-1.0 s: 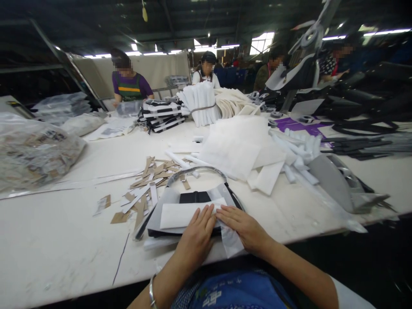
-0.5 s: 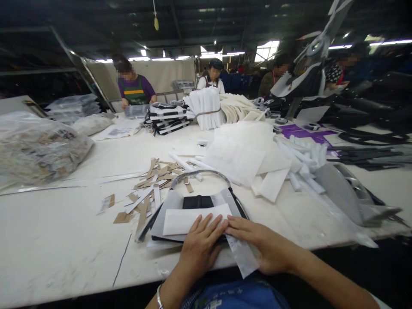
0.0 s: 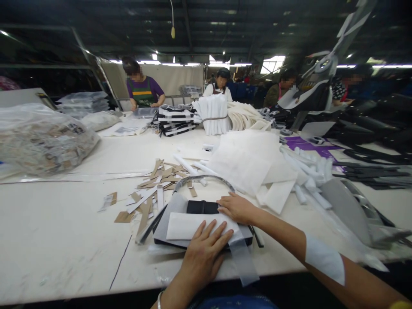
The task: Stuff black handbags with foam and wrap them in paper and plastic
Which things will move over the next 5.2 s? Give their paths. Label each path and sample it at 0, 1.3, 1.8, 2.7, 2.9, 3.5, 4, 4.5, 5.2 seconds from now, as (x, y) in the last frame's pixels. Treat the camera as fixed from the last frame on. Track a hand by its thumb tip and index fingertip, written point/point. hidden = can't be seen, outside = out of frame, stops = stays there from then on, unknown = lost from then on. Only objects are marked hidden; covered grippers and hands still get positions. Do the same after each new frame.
translucent plastic wrapping strip: (242, 257) (239, 280) (241, 276) (244, 298) (246, 298) (242, 287) (244, 287) (239, 284) (241, 295)
left hand: (224, 251)/(233, 232) (220, 250)/(233, 232) (222, 241)/(233, 226) (221, 240)/(232, 226) (221, 240)/(232, 226) (218, 240)/(229, 223) (228, 242)/(232, 227) (225, 240)/(233, 228) (224, 237)/(233, 228)
right hand: (218, 210)/(215, 206) outside outside (253, 303)/(238, 294) (252, 300)/(246, 278) (243, 249)/(235, 249) (245, 258)/(238, 252) (247, 286)/(233, 277) (258, 308)/(240, 302)

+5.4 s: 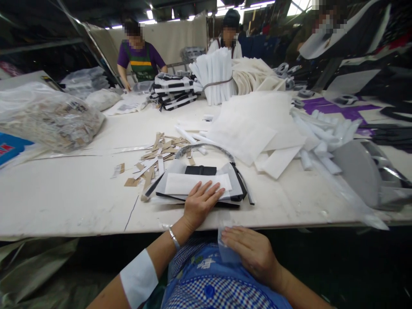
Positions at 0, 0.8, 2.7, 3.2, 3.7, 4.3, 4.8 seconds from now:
translucent plastic wrapping strip: (225, 244) (222, 190) hidden hidden (226, 187) (221, 186) (222, 189)
right hand: (237, 246)/(222, 239) (221, 184)/(225, 184) outside outside outside/(402, 217) (229, 189)/(231, 192) (224, 185)/(223, 185)

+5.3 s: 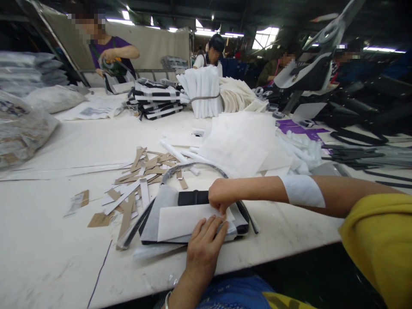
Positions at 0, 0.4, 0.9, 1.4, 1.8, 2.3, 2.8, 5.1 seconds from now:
black handbag with paper and white foam padding: (192, 215) (193, 215) (196, 214) (196, 214) (196, 216) (196, 213) (214, 209) hidden
translucent plastic wrapping strip: (229, 222) (229, 220) (246, 235) (240, 228) (248, 255) (248, 249) (255, 199) (255, 199)
left hand: (221, 233)/(228, 224) (222, 234)/(229, 224) (221, 234)/(229, 225) (221, 233)/(229, 224) (221, 234)/(230, 224) (177, 238)/(192, 223) (187, 233)/(199, 222) unknown
right hand: (224, 213)/(221, 211) (220, 212)/(218, 198) (213, 191)/(211, 184) (218, 211)/(205, 187) (223, 207)/(215, 196) (233, 235)/(220, 221) (238, 254)/(232, 243) (306, 230)/(300, 232)

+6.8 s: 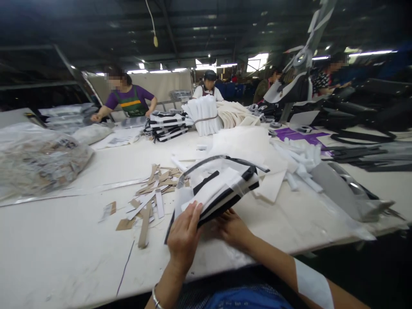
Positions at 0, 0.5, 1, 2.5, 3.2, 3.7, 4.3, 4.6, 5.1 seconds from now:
black handbag with paper and white foam padding: (214, 191) (221, 209) (223, 211) (231, 206) (222, 211) (223, 210) (224, 212) (230, 207) (231, 206)
translucent plastic wrapping strip: (235, 251) (237, 255) (240, 254) (233, 251) (234, 248) (236, 250) (237, 251) (235, 256) (227, 253)
left hand: (199, 219)/(200, 205) (218, 231)/(227, 219) (223, 231)/(231, 219) (217, 232)/(221, 221) (211, 235)/(221, 223) (212, 235)/(222, 222) (213, 235)/(221, 222) (214, 235)/(222, 222) (217, 234)/(222, 222)
right hand: (213, 231)/(206, 217) (214, 192)/(211, 190) (194, 184)/(197, 185) (233, 234)/(221, 235) (203, 199)/(207, 203) (207, 194)/(205, 198) (211, 199)/(203, 197) (246, 261)/(234, 251) (236, 258)/(233, 264)

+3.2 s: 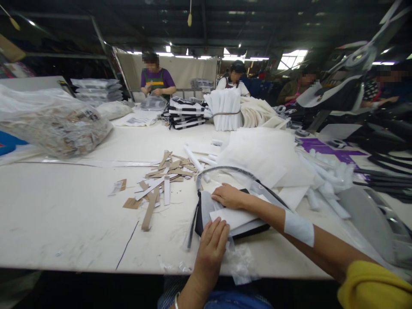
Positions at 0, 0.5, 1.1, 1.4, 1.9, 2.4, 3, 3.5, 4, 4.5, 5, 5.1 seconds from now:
black handbag with paper and white foam padding: (230, 215) (232, 215) (232, 216) (240, 213) (242, 213) stops
translucent plastic wrapping strip: (238, 257) (240, 260) (241, 262) (238, 266) (229, 260) (232, 280) (234, 290) (235, 289) (231, 281) (231, 283) (234, 290) (234, 291)
left hand: (216, 238)/(228, 227) (217, 237)/(229, 227) (217, 237)/(228, 227) (218, 238)/(229, 227) (222, 238)/(230, 227) (224, 238)/(229, 224) (230, 243)/(226, 228) (229, 243)/(226, 229) (222, 245)/(229, 233) (221, 244)/(232, 232) stops
right hand: (212, 198)/(214, 202) (217, 193)/(213, 197) (220, 199)/(212, 195) (250, 276)/(238, 261) (239, 268)/(235, 273) (243, 282)/(239, 282) (240, 240)/(237, 245) (239, 245)/(236, 247) (252, 277)/(236, 269) (238, 286)/(228, 282) (246, 305)/(233, 300) (248, 307)/(233, 302)

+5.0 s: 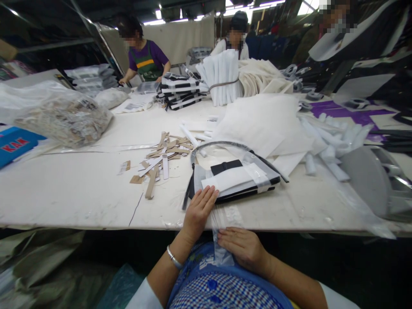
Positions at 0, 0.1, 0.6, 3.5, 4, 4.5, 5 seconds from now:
black handbag with paper and white foam padding: (232, 178) (232, 178) (228, 178) hidden hidden hidden (216, 179)
translucent plastic wrapping strip: (221, 238) (221, 238) (218, 211) hidden hidden hidden (208, 181)
right hand: (229, 246)/(218, 243) (229, 247)/(218, 244) (229, 207)/(214, 208) outside outside (377, 210)/(374, 209) (216, 188)/(218, 187)

